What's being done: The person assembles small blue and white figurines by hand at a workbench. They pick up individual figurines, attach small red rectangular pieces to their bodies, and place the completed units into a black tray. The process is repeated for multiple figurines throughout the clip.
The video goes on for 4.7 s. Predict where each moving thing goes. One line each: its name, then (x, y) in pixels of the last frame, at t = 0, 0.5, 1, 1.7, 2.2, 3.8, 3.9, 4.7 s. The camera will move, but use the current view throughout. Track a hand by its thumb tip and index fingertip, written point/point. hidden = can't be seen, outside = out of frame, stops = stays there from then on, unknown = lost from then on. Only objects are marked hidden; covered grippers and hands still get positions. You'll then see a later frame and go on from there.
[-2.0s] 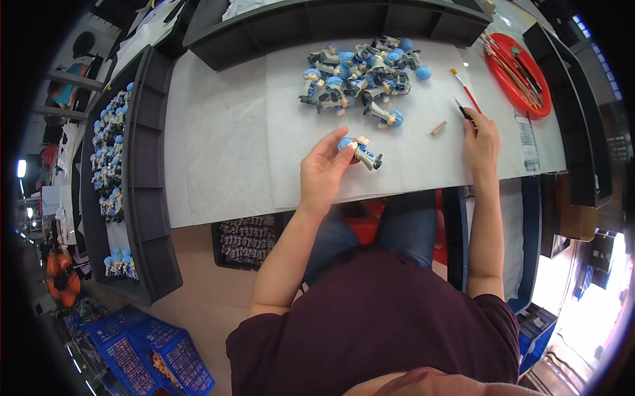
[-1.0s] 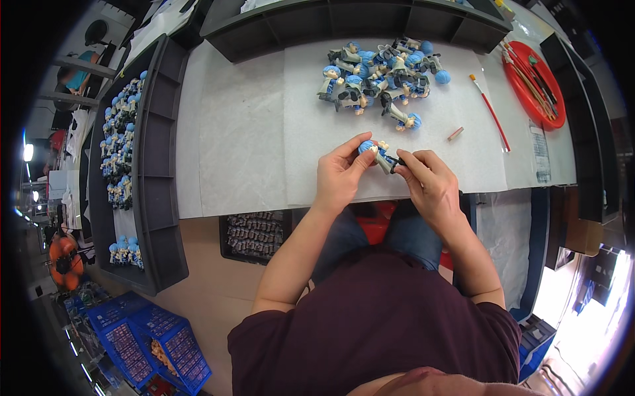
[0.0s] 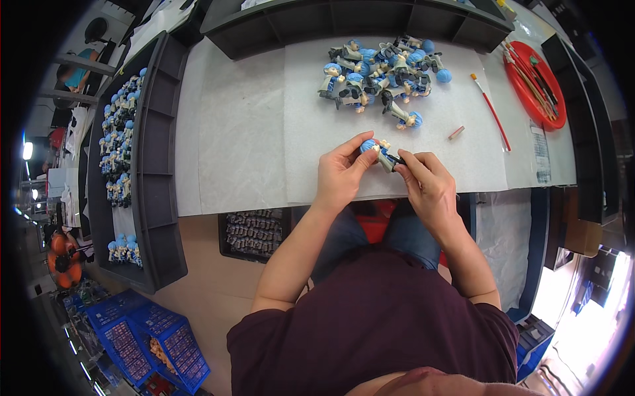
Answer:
black craft knife: (398, 160) (398, 161) (467, 119) (483, 143) stops
blue-haired figurine: (402, 115) (402, 115) (402, 115) (402, 115) (402, 115) (406, 117) (401, 115) (367, 145)
left hand: (373, 151)/(372, 132) (374, 151)/(372, 132) (372, 151)/(373, 132) (365, 147)/(368, 126) (362, 150)/(360, 124) (398, 136)/(413, 121) (401, 132)/(418, 117) (350, 130)/(358, 117)
right hand: (399, 168)/(403, 152) (399, 169)/(404, 153) (467, 127)/(470, 112) (390, 167)/(393, 145) (404, 159)/(406, 137) (513, 194)/(521, 193) (517, 194)/(525, 192) (387, 158)/(383, 136)

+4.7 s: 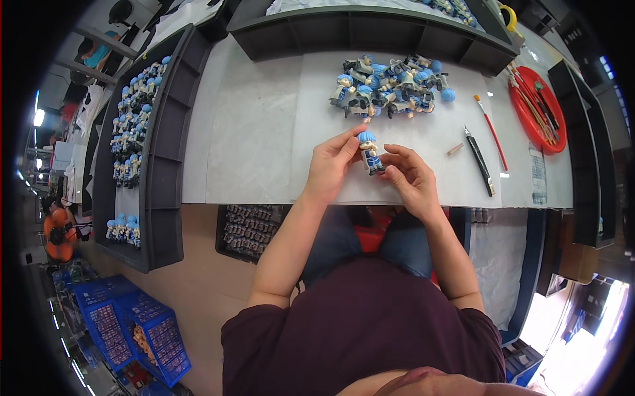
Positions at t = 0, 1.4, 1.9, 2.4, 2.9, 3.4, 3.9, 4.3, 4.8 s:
blue-haired figurine: (370, 153) (373, 152) (130, 125) (146, 159) hidden hidden hidden hidden hidden
blue-haired figurine: hidden hidden hidden hidden (367, 96) (361, 91) (384, 146) (377, 156) (371, 156)
left hand: (356, 138)/(364, 127) (370, 157)/(365, 124) (134, 130)/(125, 118) (146, 162)/(145, 154) (215, 76)/(214, 65) (355, 98)/(351, 95) (370, 149)/(373, 138) (372, 154)/(371, 133) (360, 150)/(365, 129)

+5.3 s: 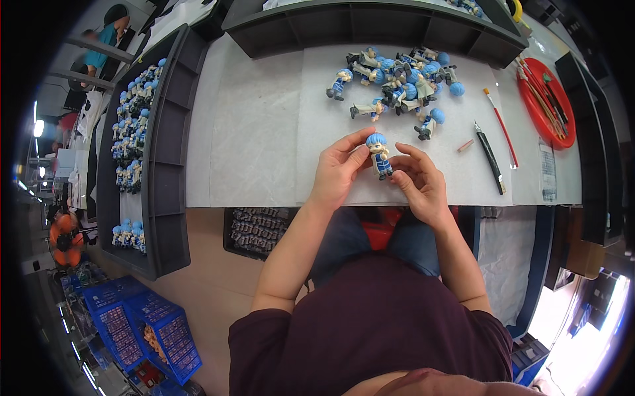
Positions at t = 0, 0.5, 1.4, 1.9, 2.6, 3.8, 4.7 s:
blue-haired figurine: (380, 155) (380, 158) (381, 160) (385, 168) (385, 169) (390, 172) (382, 154)
left hand: (366, 148)/(373, 130) (369, 151)/(374, 130) (369, 148)/(377, 132) (377, 156)/(387, 141) (379, 164)/(388, 140) (384, 168)/(391, 146) (366, 148)/(371, 129)

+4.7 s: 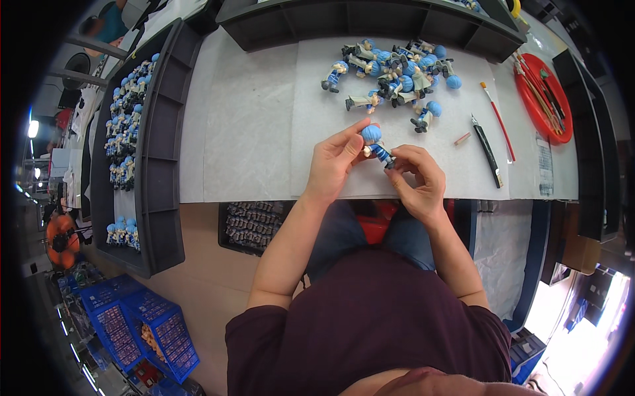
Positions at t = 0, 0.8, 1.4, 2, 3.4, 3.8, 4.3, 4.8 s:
blue-haired figurine: (378, 147) (373, 148) (378, 149) (511, 212) hidden hidden hidden hidden
blue-haired figurine: (427, 117) (427, 117) (427, 117) (427, 117) (390, 141) (365, 145) (371, 148) (373, 145)
left hand: (362, 140)/(367, 121) (357, 143)/(365, 120) (354, 147)/(361, 122) (346, 145)/(352, 126) (393, 148)/(395, 117) (351, 133)/(364, 118) stops
right hand: (390, 170)/(394, 151) (390, 164)/(392, 141) (398, 170)/(399, 140) (509, 219)/(514, 217) (401, 176)/(409, 153) (375, 171)/(381, 151) (372, 175)/(381, 145) (379, 171)/(388, 141)

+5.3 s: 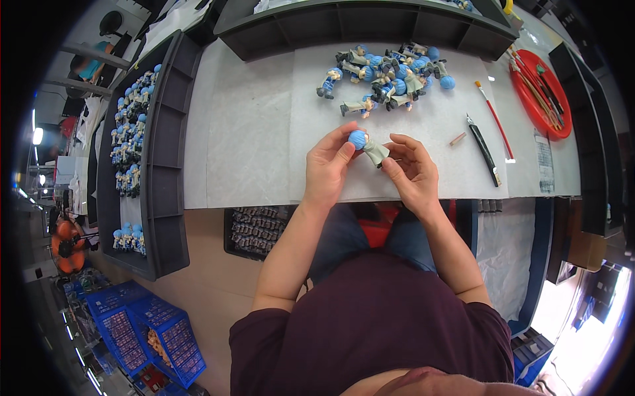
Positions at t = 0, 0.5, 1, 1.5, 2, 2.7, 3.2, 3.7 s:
blue-haired figurine: (369, 148) (368, 147) (487, 153) (506, 208) hidden hidden hidden hidden
blue-haired figurine: hidden hidden hidden hidden hidden (363, 94) (337, 139) (338, 139)
blue-haired figurine: hidden hidden hidden hidden (412, 83) (412, 83) (408, 85) (405, 178)
left hand: (352, 144)/(354, 124) (352, 146)/(353, 123) (340, 145)/(341, 121) (344, 147)/(345, 125) (376, 143)/(383, 130) (367, 108)/(366, 93) (346, 155)/(334, 135) (389, 181)/(409, 157)
right hand: (385, 164)/(391, 136) (381, 164)/(389, 138) (497, 179)/(510, 173) (508, 211)/(510, 213) (511, 206)/(517, 207) (504, 186)/(511, 179) (397, 109)/(399, 94) (418, 184)/(411, 170)

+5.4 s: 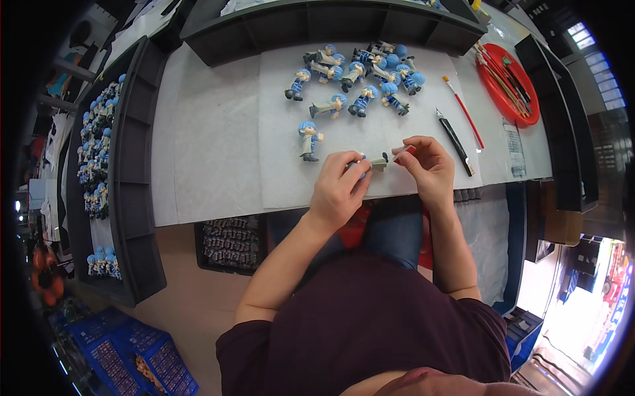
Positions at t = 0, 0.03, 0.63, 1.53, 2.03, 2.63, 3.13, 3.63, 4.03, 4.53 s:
small red and tan rectangular piece: (403, 150) (402, 151) (383, 148) (389, 135) (383, 142) (377, 139) (385, 144) (387, 146) (384, 142) (401, 143)
right hand: (401, 153)/(404, 141) (400, 154)/(403, 142) (385, 152)/(390, 130) (384, 142)/(396, 129) (380, 145)/(394, 132) (376, 144)/(390, 130) (380, 147)/(395, 134) (382, 149)/(395, 136) (380, 145)/(394, 133) (393, 146)/(404, 128)

